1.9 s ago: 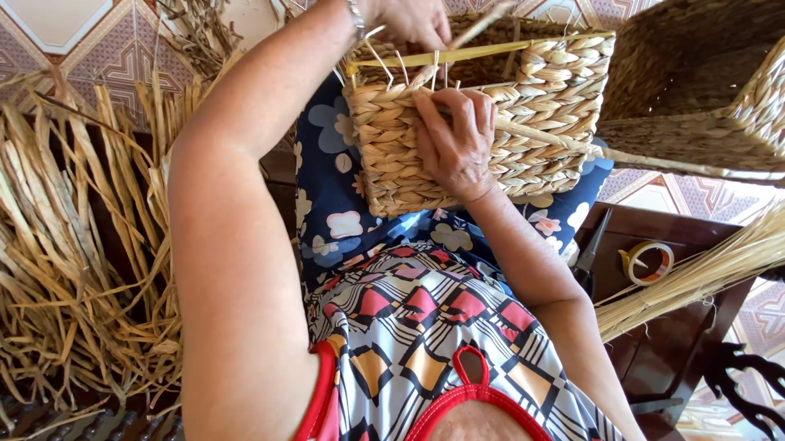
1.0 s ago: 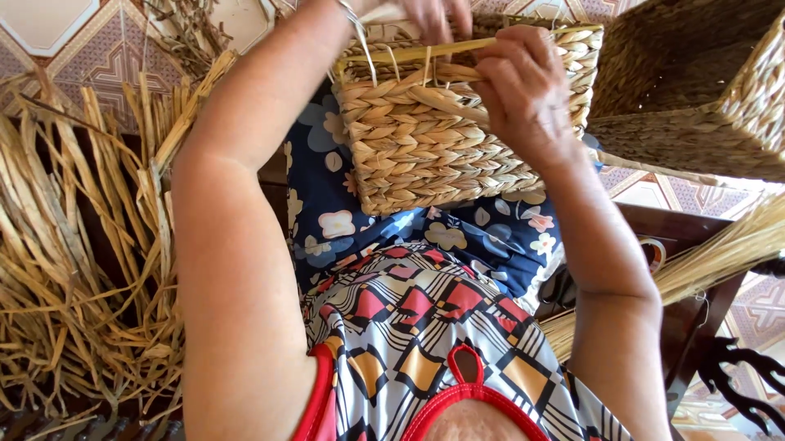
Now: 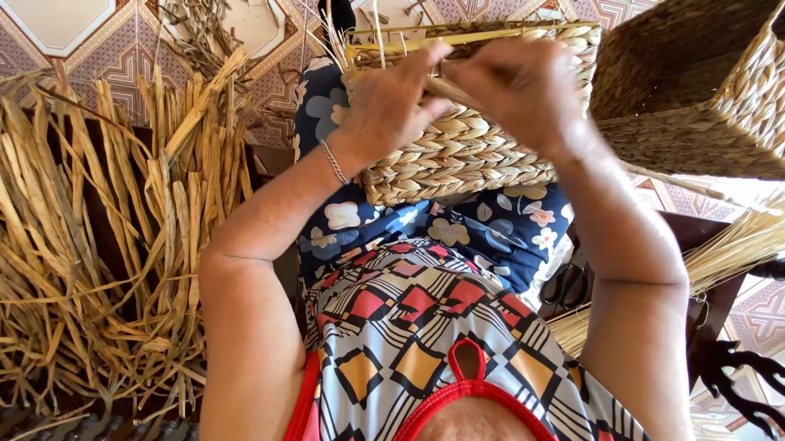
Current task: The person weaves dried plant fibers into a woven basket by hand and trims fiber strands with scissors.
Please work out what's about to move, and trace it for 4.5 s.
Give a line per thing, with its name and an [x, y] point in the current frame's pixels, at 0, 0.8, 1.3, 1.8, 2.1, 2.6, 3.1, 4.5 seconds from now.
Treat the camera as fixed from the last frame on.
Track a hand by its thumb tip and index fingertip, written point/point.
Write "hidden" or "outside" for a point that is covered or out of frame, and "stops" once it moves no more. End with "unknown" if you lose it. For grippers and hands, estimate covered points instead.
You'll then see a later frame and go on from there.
partly woven rectangular basket: [476, 110] [482, 103] [488, 106] [493, 105] [491, 111] [494, 107] [499, 105] [491, 102]
long thin dried fiber strand: [632, 170] [644, 48] [632, 26] [621, 7] [627, 27] [539, 64] hidden [413, 68]
short dried fiber strand: hidden [337, 59] [349, 115] [349, 115] [349, 115] [349, 115] [354, 127] [370, 132]
left hand: [445, 94]/[441, 60] [408, 40]/[428, 51] [398, 26]/[400, 28] [486, 14]/[483, 15] [488, 42]/[503, 37] [455, 29]/[487, 9] unknown
right hand: [457, 67]/[466, 82] [473, 26]/[497, 28] unknown

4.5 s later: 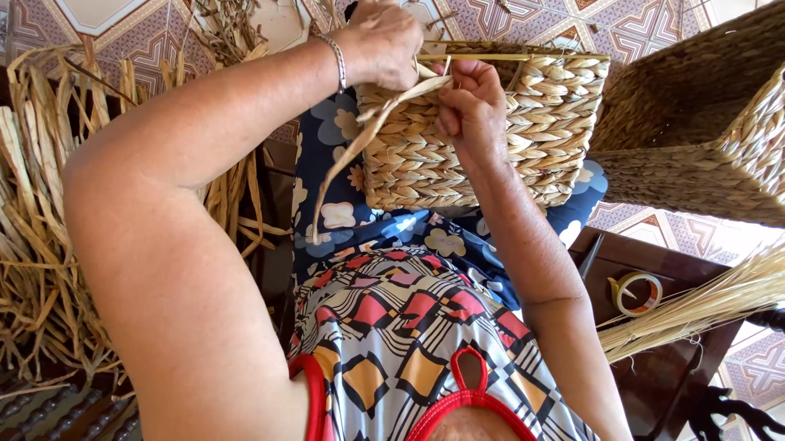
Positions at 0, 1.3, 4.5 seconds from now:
long thin dried fiber strand: [411, 86] [338, 111] hidden
short dried fiber strand: [362, 141] [388, 117] [388, 117]
left hand: [389, 77]/[385, 71] [307, 125]/[287, 132] unknown
right hand: [446, 97]/[459, 67] [447, 89]/[457, 64] [431, 55]/[438, 46]

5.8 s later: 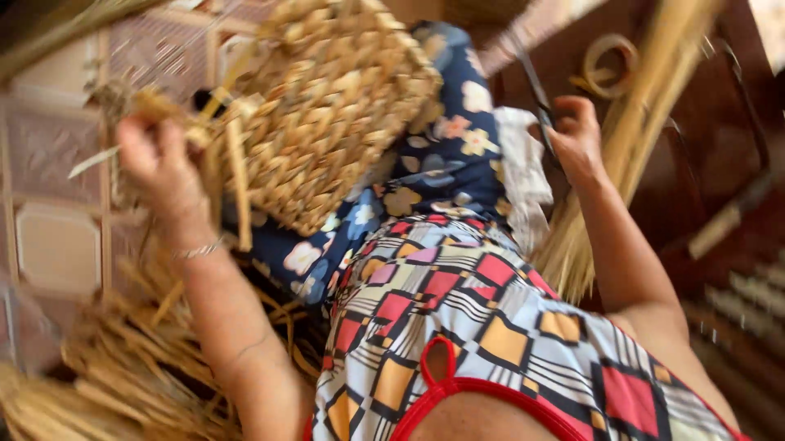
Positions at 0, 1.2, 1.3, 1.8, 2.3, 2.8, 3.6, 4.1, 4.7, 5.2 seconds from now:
partly woven rectangular basket: [313, 113] [313, 113] [313, 113] [313, 113] [313, 113] [313, 113] [310, 97] [309, 100] [312, 88] [298, 98]
black scissors: [538, 98] [191, 173] [197, 172] [361, 132] [540, 134] [512, 139] [421, 154] hidden hidden hidden
long thin dried fiber strand: hidden [111, 213] [111, 213] hidden hidden hidden hidden [149, 189] hidden hidden
long wide dried fiber strand: [172, 116] [181, 263] [184, 262] [140, 279] [96, 261] [102, 268] [116, 225] [129, 241] [137, 246] [195, 312]
left hand: [169, 119]/[156, 113] [158, 121]/[176, 105] [163, 117]/[182, 104] [115, 125]/[131, 117] [184, 126]/[175, 125] [177, 133]/[173, 138] [221, 113]/[214, 118] [226, 205]/[211, 210] [186, 108]/[181, 99] [189, 165]/[187, 152]
right hand: [538, 128]/[556, 100] [275, 181]/[261, 126] [277, 176]/[265, 129] [383, 116]/[394, 58] [547, 162]/[574, 129] [371, 73]/[358, 68] [220, 108]/[217, 110] [196, 97]/[194, 112] [203, 108]/[193, 109] [191, 113]/[188, 115]

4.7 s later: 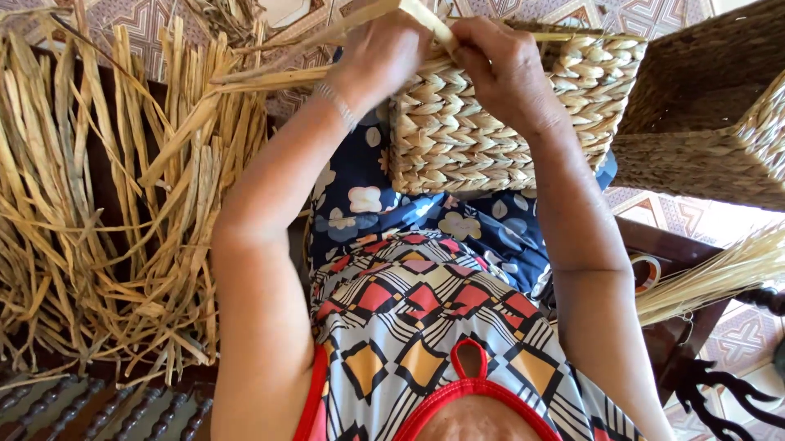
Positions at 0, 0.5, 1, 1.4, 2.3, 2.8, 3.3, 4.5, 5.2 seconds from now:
long thin dried fiber strand: hidden hidden hidden hidden [306, 97] hidden hidden [342, 121] [341, 122]
long wide dried fiber strand: [270, 81] [280, 182] [273, 168] [278, 184] [301, 36] [396, 149] [375, 127] [448, 74] [304, 51]
left hand: [419, 28]/[425, 19] [423, 80]/[426, 68] [387, 72]/[371, 77] [371, 143]/[357, 125] unknown
right hand: [458, 50]/[451, 43] [444, 43]/[442, 42] [438, 36]/[446, 44] [445, 29]/[441, 37] [433, 58]/[440, 50] [442, 56]/[452, 45] [413, 71]/[412, 59] [471, 67]/[465, 37] [432, 53]/[427, 40]

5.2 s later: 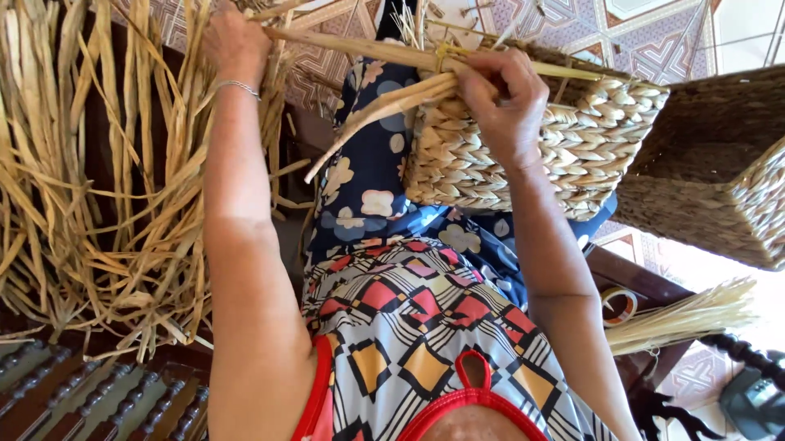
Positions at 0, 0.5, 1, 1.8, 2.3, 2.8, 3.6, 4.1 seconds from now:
partly woven rectangular basket: [530, 130] [533, 127] [535, 131] [530, 130] [526, 130] [528, 128] [520, 107] [487, 70]
long thin dried fiber strand: [362, 120] [337, 148] [340, 155] [283, 158] [299, 40] [267, 69] hidden hidden
short dried fiber strand: hidden [365, 93] [369, 103] [369, 66] [369, 41] [356, 100] hidden hidden
long wide dried fiber strand: [331, 43] [323, 46] [309, 60] [291, 90] [287, 90] [290, 93] [418, 65] [539, 140]
left hand: [254, 22]/[237, 17] [289, 1]/outside [422, 71]/[399, 78] [423, 62]/[426, 58] [428, 82]/[426, 67] [435, 93]/[426, 51] [350, 2]/outside outside
right hand: [470, 70]/[468, 56] [465, 70]/[456, 59] [457, 41]/[449, 29] [451, 59]/[440, 35] [443, 71]/[441, 39] [441, 72]/[441, 37] [564, 25]/[587, 3] [715, 76]/[742, 77]

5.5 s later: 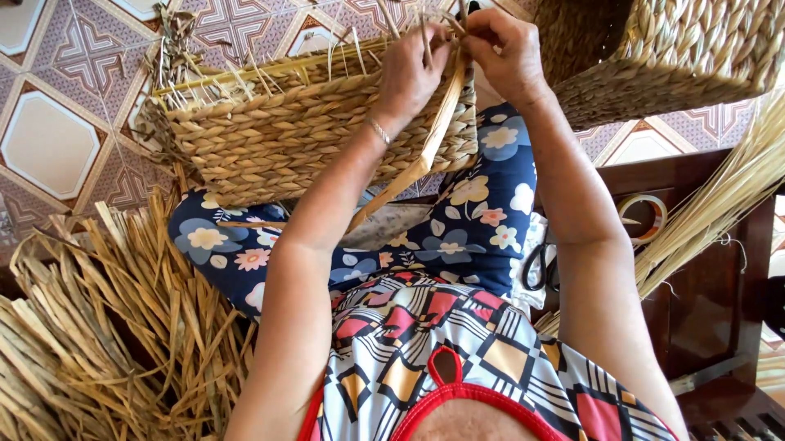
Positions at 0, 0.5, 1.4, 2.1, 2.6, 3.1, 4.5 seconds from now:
long thin dried fiber strand: hidden hidden hidden hidden hidden [400, 127] [299, 211]
long wide dried fiber strand: [420, 165] [438, 176] [382, 105] [381, 72] [309, 113] [293, 104] [355, 96]
left hand: [447, 46]/[444, 34] [382, 66]/[387, 49] [417, 94]/[414, 74] [431, 62]/[425, 59] [378, 66]/[373, 48] [343, 82]/[335, 78] [410, 85]/[404, 84]
right hand: [465, 39]/[467, 25] [460, 51]/[450, 44] [458, 50]/[447, 43] [454, 48]/[453, 38] [439, 72]/[449, 65] [436, 33]/[457, 13] [427, 53]/[417, 37]

